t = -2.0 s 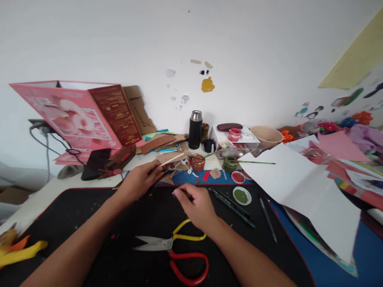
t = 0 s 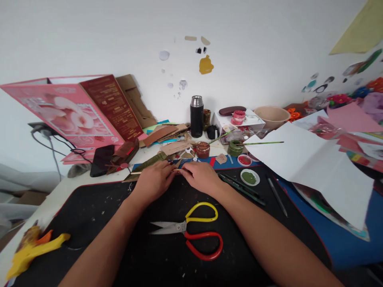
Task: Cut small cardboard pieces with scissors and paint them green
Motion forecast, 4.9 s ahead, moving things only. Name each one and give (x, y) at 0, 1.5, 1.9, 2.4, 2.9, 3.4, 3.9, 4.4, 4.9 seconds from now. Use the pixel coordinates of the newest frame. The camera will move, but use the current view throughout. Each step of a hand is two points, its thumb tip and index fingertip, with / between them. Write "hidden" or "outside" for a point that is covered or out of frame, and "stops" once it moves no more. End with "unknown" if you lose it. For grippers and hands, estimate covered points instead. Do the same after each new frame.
long wooden stick: (157, 171) (159, 173) (160, 172) (160, 174) (160, 176) (160, 177) (160, 177) (165, 161) (167, 164)
left hand: (176, 171)/(174, 171) (175, 169)/(173, 170) (176, 169)/(172, 172) (175, 169)/(173, 173) (174, 170)/(173, 173) (174, 170)/(174, 173) (175, 171)/(174, 173) (171, 158)/(173, 160) (178, 164)/(179, 164)
right hand: (180, 170)/(183, 172) (182, 167)/(183, 170) (182, 169)/(183, 171) (182, 168)/(185, 170) (182, 168)/(185, 170) (182, 168)/(185, 170) (181, 168)/(184, 170) (185, 160)/(184, 165) (178, 166)/(180, 170)

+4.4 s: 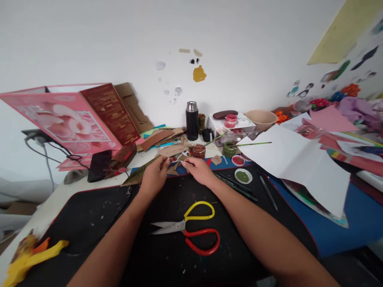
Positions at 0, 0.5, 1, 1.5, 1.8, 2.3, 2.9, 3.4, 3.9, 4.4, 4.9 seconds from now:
long wooden stick: (163, 163) (166, 166) (162, 166) (164, 170) (163, 169) (162, 171) (153, 173) (149, 176) (146, 174) (152, 175) (156, 181)
short wooden stick piece: (184, 161) (178, 165) (176, 168) (180, 168) (180, 169) (180, 170) (175, 179) (179, 182) (182, 181) stops
left hand: (169, 160)/(171, 163) (176, 166)/(177, 166) (175, 164)/(167, 172) (177, 166)/(177, 171) (177, 165)/(172, 175) (178, 165)/(174, 177) (150, 152)/(161, 155) (150, 151)/(160, 151) (146, 150)/(154, 158) (145, 150)/(149, 153) (154, 155)/(155, 155)
right hand: (182, 162)/(182, 167) (175, 168)/(178, 171) (177, 164)/(183, 171) (179, 161)/(185, 169) (178, 163)/(186, 170) (178, 162)/(186, 170) (173, 172)/(178, 177) (177, 178)/(177, 181) (181, 170)/(184, 173) (181, 170)/(184, 173) (179, 172)/(181, 175)

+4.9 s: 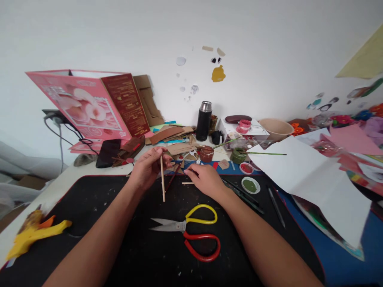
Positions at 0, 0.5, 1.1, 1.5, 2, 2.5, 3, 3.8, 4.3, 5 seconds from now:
long wooden stick: (163, 177) (179, 177) (178, 177) (177, 175) (180, 174) (180, 173) (178, 174) (183, 173) (170, 172) (179, 166)
left hand: (164, 150)/(165, 150) (176, 158)/(172, 158) (171, 154)/(172, 165) (170, 152)/(174, 159) (170, 156)/(172, 157) (171, 162)/(167, 162) (168, 167)/(166, 168) (173, 161)/(176, 160) (174, 158)/(176, 165) (178, 166)/(185, 165)
right hand: (185, 171)/(187, 174) (173, 180)/(175, 184) (174, 181)/(176, 188) (174, 178)/(175, 186) (176, 177)/(179, 184) (179, 178)/(183, 185) (178, 179)/(184, 185) (177, 173)/(178, 180) (173, 176)/(175, 187) (186, 162)/(185, 171)

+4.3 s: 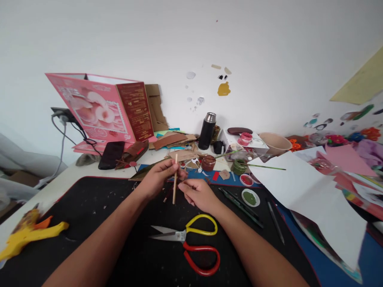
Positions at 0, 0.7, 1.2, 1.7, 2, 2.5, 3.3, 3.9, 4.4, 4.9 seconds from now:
long wooden stick: (175, 179) (182, 173) (184, 171) (183, 170) (183, 169) (184, 171) (183, 171) (169, 164) (157, 161) (139, 147)
left hand: (180, 165)/(180, 172) (181, 174)/(188, 173) (182, 172)/(181, 171) (181, 170)/(179, 172) (181, 170)/(179, 172) (182, 172)/(180, 174) (182, 172)/(180, 174) (171, 164)/(171, 166) (162, 159)/(164, 161) (141, 146)/(145, 150)
right hand: (178, 183)/(177, 194) (190, 170)/(188, 179) (190, 170)/(186, 174) (195, 166)/(195, 176) (196, 165)/(194, 173) (195, 166)/(196, 175) (194, 167)/(195, 175) (193, 168)/(190, 174) stops

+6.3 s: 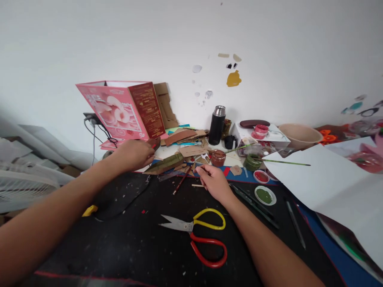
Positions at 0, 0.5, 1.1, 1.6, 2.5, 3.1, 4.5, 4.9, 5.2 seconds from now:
long wooden stick: hidden hidden hidden hidden hidden (161, 147) (176, 154) stops
left hand: (154, 158)/(149, 159) (149, 159)/(146, 162) (150, 160)/(148, 166) (151, 159)/(148, 164) (151, 160)/(148, 165) (167, 149)/(164, 150) (176, 155)/(179, 155) stops
right hand: (196, 167)/(196, 175) (195, 171)/(193, 177) (193, 173)/(195, 180) (193, 173)/(195, 180) (193, 174)/(195, 180) (193, 173)/(194, 178) (191, 220)/(192, 206) (208, 238)/(200, 216) (203, 254)/(196, 222)

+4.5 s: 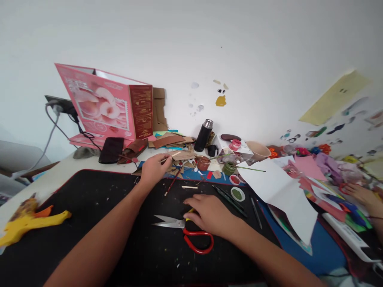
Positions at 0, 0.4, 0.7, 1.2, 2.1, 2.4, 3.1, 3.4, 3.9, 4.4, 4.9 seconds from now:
scissors with red and yellow handles: (183, 224) (183, 224) (185, 226) (192, 223) (189, 158) (195, 161) (197, 167) (192, 169) (188, 171) stops
long wooden stick: (169, 157) (168, 156) (168, 157) (167, 156) (161, 148) (159, 148) (171, 139) (169, 140) (176, 143) (180, 151) (181, 153)
left hand: (170, 157)/(171, 158) (168, 157)/(169, 158) (168, 157)/(169, 158) (168, 157)/(168, 159) (161, 151)/(163, 155) (160, 150)/(160, 155) (176, 138)/(174, 141) (170, 142)/(167, 143) (175, 145)/(172, 146) (182, 151)/(177, 153) (182, 154)/(179, 155)
right hand: (185, 216)/(184, 204) (199, 230)/(191, 213) (196, 243)/(189, 218) (199, 246)/(191, 223) (195, 157)/(188, 161) (202, 157)/(194, 161) (207, 160)/(185, 162) (203, 168)/(179, 165) (189, 169)/(178, 172) (184, 170)/(182, 175) (182, 171)/(183, 176)

